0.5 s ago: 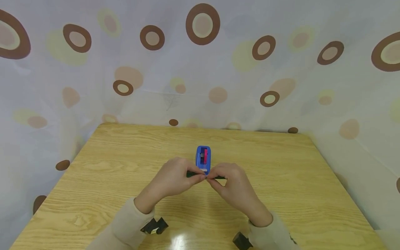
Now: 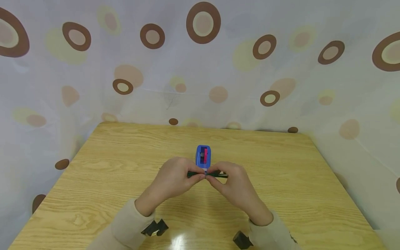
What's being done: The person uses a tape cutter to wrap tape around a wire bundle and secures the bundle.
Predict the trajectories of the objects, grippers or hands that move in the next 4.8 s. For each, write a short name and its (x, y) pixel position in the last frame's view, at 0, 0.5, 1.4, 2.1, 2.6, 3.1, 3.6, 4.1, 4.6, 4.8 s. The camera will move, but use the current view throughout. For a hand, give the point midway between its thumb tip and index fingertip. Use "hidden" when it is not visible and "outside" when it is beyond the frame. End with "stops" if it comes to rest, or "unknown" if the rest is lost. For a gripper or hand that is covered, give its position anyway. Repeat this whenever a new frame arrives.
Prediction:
right hand: (210, 175) (212, 175) (215, 176) (214, 174) (215, 174) (217, 174) (218, 173) (221, 175) (222, 178) (222, 180)

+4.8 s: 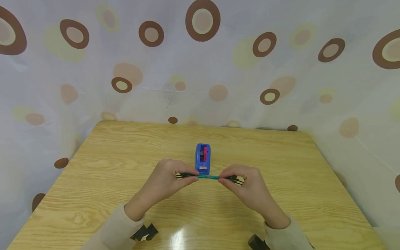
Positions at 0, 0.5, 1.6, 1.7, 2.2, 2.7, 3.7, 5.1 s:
taped green wire bundle: (209, 177) (208, 183) (204, 196) (204, 197) (202, 204) (201, 211) (200, 216) (201, 217)
left hand: (203, 176) (201, 182) (197, 195) (197, 196) (195, 202) (195, 209) (194, 214) (196, 211)
right hand: (222, 178) (220, 184) (217, 196) (217, 197) (216, 203) (214, 210) stops

